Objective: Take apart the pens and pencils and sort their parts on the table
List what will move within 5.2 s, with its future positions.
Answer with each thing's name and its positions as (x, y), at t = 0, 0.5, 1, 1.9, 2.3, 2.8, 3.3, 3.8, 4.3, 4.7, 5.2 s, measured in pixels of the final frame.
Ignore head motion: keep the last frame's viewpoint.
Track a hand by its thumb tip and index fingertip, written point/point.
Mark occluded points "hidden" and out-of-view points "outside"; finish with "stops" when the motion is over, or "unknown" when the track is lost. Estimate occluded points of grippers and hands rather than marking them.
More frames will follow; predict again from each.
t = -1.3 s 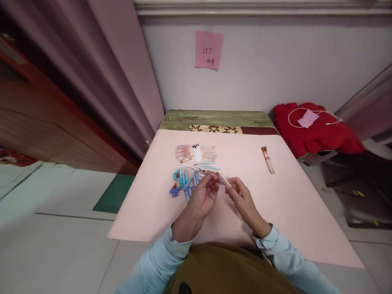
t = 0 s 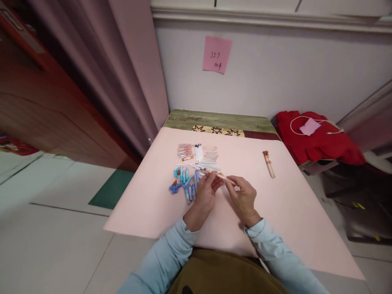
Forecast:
orange patterned pen upper barrel: (209, 172) (208, 172) (207, 173) (208, 174) (209, 173) (208, 173) (209, 175) (210, 175) (212, 172) (212, 172) (223, 165)
cream pen lower barrel: (229, 180) (227, 180) (222, 183) (222, 182) (223, 184) (224, 185) (223, 186) (223, 188) (224, 184) (225, 182) (235, 175)
left hand: (216, 172)/(215, 173) (216, 173)/(215, 174) (213, 174)/(213, 174) (215, 175)/(216, 176) (216, 175)/(217, 176) (216, 176)/(217, 176) (218, 177)/(220, 178) (220, 178)/(221, 180) (173, 181)/(174, 181) (174, 182)/(177, 183) (209, 157)/(208, 156)
right hand: (226, 181)/(227, 179) (227, 183)/(229, 177) (223, 185)/(225, 180) (227, 184)/(225, 188) (224, 185)/(225, 186) (221, 185)/(225, 185) (222, 187)/(222, 185) (222, 188)/(222, 185) (225, 183)/(224, 182) (226, 183)/(224, 181) (236, 177)/(233, 174)

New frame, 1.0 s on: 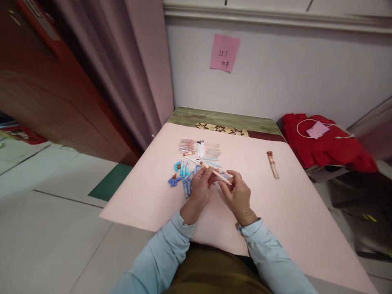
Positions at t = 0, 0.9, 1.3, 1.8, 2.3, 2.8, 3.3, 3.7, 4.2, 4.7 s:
orange patterned pen upper barrel: (207, 167) (209, 167) (209, 167) (209, 166) (209, 168) (210, 169) (212, 166) (213, 166) (225, 161) (222, 160)
cream pen lower barrel: (223, 178) (222, 178) (224, 179) (224, 181) (224, 182) (223, 184) (225, 180) (226, 178) (236, 171) (233, 168)
left hand: (213, 168)/(214, 169) (216, 169)/(216, 171) (216, 170)/(217, 171) (216, 170)/(217, 171) (218, 171)/(220, 173) (220, 173)/(222, 175) (173, 174)/(173, 175) (174, 175)/(176, 176) (211, 151)/(210, 151) (211, 152)/(211, 153)
right hand: (223, 181)/(226, 176) (227, 180)/(225, 185) (224, 181)/(226, 183) (221, 181)/(225, 182) (223, 182)/(223, 182) (222, 184)/(222, 182) (225, 179)/(225, 179) (227, 179)/(225, 178) (238, 174)/(235, 171) (235, 172)/(233, 169)

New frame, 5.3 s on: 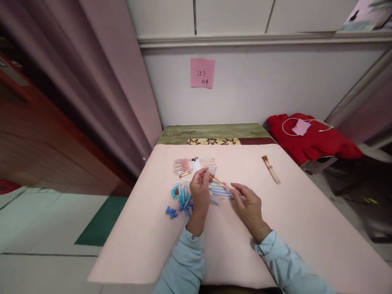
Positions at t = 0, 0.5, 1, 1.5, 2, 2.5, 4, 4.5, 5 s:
orange patterned pen upper barrel: (217, 180) (218, 181) (235, 168) (268, 161) (267, 163) (270, 167) stops
cream pen lower barrel: (230, 189) (229, 192) (244, 184) (275, 173) (273, 174) (276, 178) stops
brown bear pen topper: (211, 175) (213, 174) (230, 160) (265, 155) (264, 155) (265, 160) stops
orange patterned pen upper barrel: (184, 174) (184, 174) (184, 174) (184, 174) (184, 174) hidden (182, 194) stops
blue pen lower barrel: hidden hidden hidden hidden hidden (211, 201) (211, 201) (211, 200) (214, 212)
left hand: (208, 172)/(207, 169) (210, 173)/(211, 170) (215, 173)/(205, 163) (211, 172)/(207, 166) (212, 172)/(209, 167) (197, 174)/(199, 173) (179, 198)/(178, 196) (177, 195)/(179, 196) (174, 195)/(178, 196)
right hand: (233, 190)/(232, 186) (229, 192)/(230, 193) (246, 184)/(245, 184) (282, 169)/(282, 172) (277, 167)/(278, 170) (251, 173)/(249, 172) (232, 192)/(229, 192) (220, 204)/(221, 202) (225, 214)/(226, 213)

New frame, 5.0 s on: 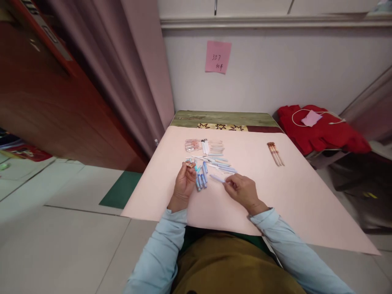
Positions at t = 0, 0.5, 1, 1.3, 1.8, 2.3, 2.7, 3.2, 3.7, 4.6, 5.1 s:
orange patterned pen upper barrel: (190, 165) (182, 165) (183, 164) (183, 165) (184, 165) (185, 164) (186, 165) (211, 165) (214, 170) (216, 173) (197, 162)
blue pen lower barrel: hidden hidden (208, 163) (210, 173) stops
left hand: (185, 164)/(189, 163) (179, 162)/(182, 163) (180, 161)/(184, 164) (181, 162)/(184, 164) (182, 162)/(185, 164) (182, 161)/(186, 164) (185, 162)/(188, 164) (211, 165)/(210, 166) (213, 170)/(213, 171) (214, 170)/(216, 173) (198, 166)/(199, 162)
right hand: (227, 182)/(227, 182) (216, 175)/(214, 175) (208, 170)/(210, 171) (211, 169)/(211, 167) (209, 163)/(210, 164) (205, 163)/(208, 159) (209, 160)/(211, 161) (226, 167)/(226, 167) (227, 172)/(225, 172) (220, 175)/(224, 169) (241, 168)/(242, 172)

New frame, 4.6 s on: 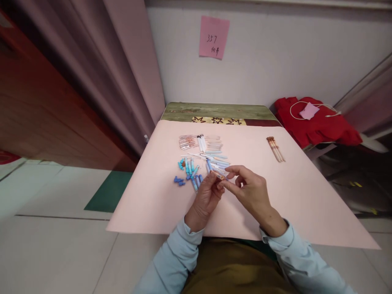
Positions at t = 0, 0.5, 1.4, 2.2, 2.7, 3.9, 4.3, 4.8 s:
orange patterned pen upper barrel: (217, 176) (195, 163) (189, 162) (210, 168) (223, 169) (212, 166) (194, 165) (169, 163)
left hand: (215, 172)/(217, 175) (196, 167)/(197, 163) (183, 160)/(185, 159) (212, 169)/(214, 169) (217, 174)/(216, 167) (213, 169)/(212, 166) (192, 163)/(193, 164) (168, 164)/(169, 162)
right hand: (224, 179)/(227, 171) (243, 168)/(244, 172) (229, 171)/(226, 173) (218, 173)/(217, 168) (231, 167)/(229, 166) (221, 171)/(223, 171) (214, 164)/(214, 161) (193, 155)/(193, 158)

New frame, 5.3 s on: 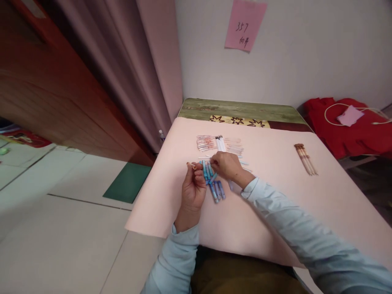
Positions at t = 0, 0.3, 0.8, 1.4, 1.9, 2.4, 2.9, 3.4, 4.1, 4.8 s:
orange patterned pen upper barrel: (192, 167) (203, 166) (235, 165) (259, 167) (262, 170) (267, 172) (220, 161) (212, 168) (197, 170) (212, 171)
cream pen lower barrel: hidden hidden hidden hidden hidden hidden (253, 168) (248, 162) (244, 154) (245, 159)
left hand: (191, 166)/(191, 165) (201, 167)/(202, 166) (232, 167)/(238, 162) (259, 164)/(261, 167) (260, 168)/(264, 171) (263, 169)/(270, 172) (222, 165)/(228, 164) (212, 170)/(216, 168) (196, 171)/(200, 166) (210, 170)/(214, 169)
right hand: (215, 164)/(214, 165) (227, 163)/(225, 163) (273, 158)/(267, 158) (271, 170)/(271, 169) (280, 173)/(274, 171) (287, 177)/(285, 168) (258, 168)/(255, 169) (255, 167)/(256, 169) (238, 159)/(239, 161) (232, 165)/(235, 169)

